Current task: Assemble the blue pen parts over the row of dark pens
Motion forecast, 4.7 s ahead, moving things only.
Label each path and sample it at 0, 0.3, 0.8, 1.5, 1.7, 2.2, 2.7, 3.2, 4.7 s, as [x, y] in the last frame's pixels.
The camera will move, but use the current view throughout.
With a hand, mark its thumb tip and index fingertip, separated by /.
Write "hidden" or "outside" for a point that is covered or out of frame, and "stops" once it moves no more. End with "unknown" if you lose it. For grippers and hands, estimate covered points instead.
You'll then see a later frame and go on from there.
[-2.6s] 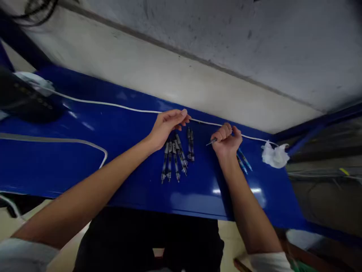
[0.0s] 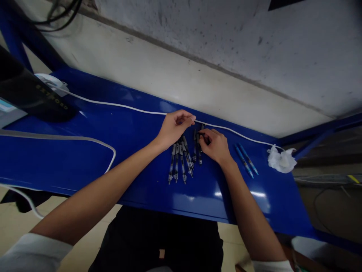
blue pen: [244, 162] [244, 162] [244, 162] [243, 159] [254, 157] [223, 120] [214, 111] [211, 118] [203, 120]
left hand: [197, 118]/[195, 121] [197, 119]/[195, 121] [191, 112]/[190, 116] [179, 104]/[179, 108] [177, 102]/[176, 107] [177, 99]/[180, 106] [193, 113]/[196, 110] [191, 114]/[189, 116] [191, 116]/[191, 111]
right hand: [202, 137]/[198, 134] [201, 143]/[198, 139] [210, 130]/[209, 129] [239, 154]/[240, 156] [246, 155]/[244, 154] [211, 122]/[207, 121] [203, 120]/[196, 129] [201, 123]/[191, 131] [196, 128]/[192, 125]

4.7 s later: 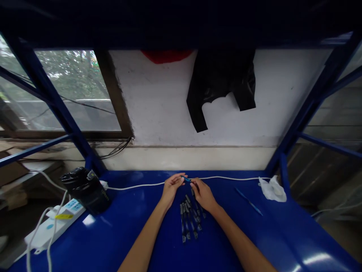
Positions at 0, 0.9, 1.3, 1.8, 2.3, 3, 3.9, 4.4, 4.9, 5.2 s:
blue pen: [188, 180] [189, 181] [189, 181] [184, 178] [181, 176] [185, 179] [174, 174] [182, 178] [186, 181] [186, 181]
left hand: [185, 178]/[185, 174] [185, 178]/[182, 180] [185, 177]/[183, 179] [176, 173]/[175, 179] [173, 172]/[172, 176] [188, 181]/[187, 179] [180, 174]/[179, 176] [188, 181]/[186, 180] [192, 185]/[190, 182] [192, 184]/[191, 182]

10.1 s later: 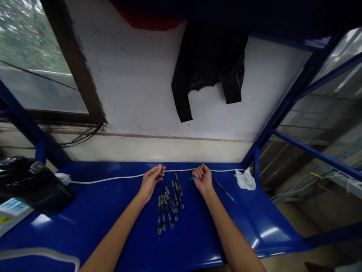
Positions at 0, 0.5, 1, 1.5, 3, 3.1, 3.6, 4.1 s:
blue pen: [197, 175] [180, 171] [181, 184] [179, 188] [185, 200] stops
blue pen: [224, 190] [224, 190] [224, 190] [224, 190] [224, 186] [228, 186] [209, 186] [175, 170]
right hand: [203, 163]/[204, 171] [177, 180]/[176, 174] [180, 187]/[182, 190] [184, 201]/[186, 206] [226, 191]/[226, 192] [229, 192]/[228, 191] [211, 192]/[211, 188] [173, 175]/[175, 173]

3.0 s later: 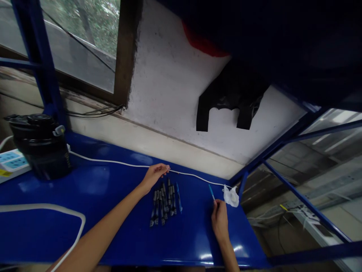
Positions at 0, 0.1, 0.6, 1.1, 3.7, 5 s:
blue pen: [213, 197] [217, 198] [201, 194] [174, 171] [181, 174] [176, 171]
right hand: [215, 202]/[213, 203] [217, 203]/[215, 203] [202, 200]/[201, 196] [172, 175]/[172, 173] [180, 173]/[177, 175] [177, 176]/[173, 172]

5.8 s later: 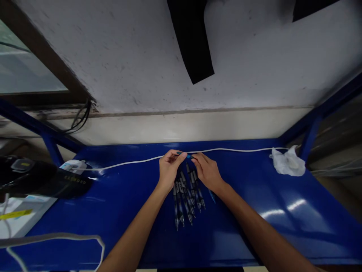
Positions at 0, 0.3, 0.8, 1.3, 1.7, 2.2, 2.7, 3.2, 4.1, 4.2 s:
blue pen: [187, 156] [188, 156] [187, 155] [186, 156] [181, 153] [176, 151] [170, 149] [179, 151] [177, 150] [182, 153]
left hand: [187, 153]/[183, 155] [187, 154]/[185, 151] [185, 153]/[182, 156] [184, 153]/[180, 157] [180, 150]/[175, 157] [172, 147]/[170, 153] [164, 144]/[163, 149] [185, 152]/[182, 149] [184, 152]/[181, 149] [189, 155]/[186, 152]

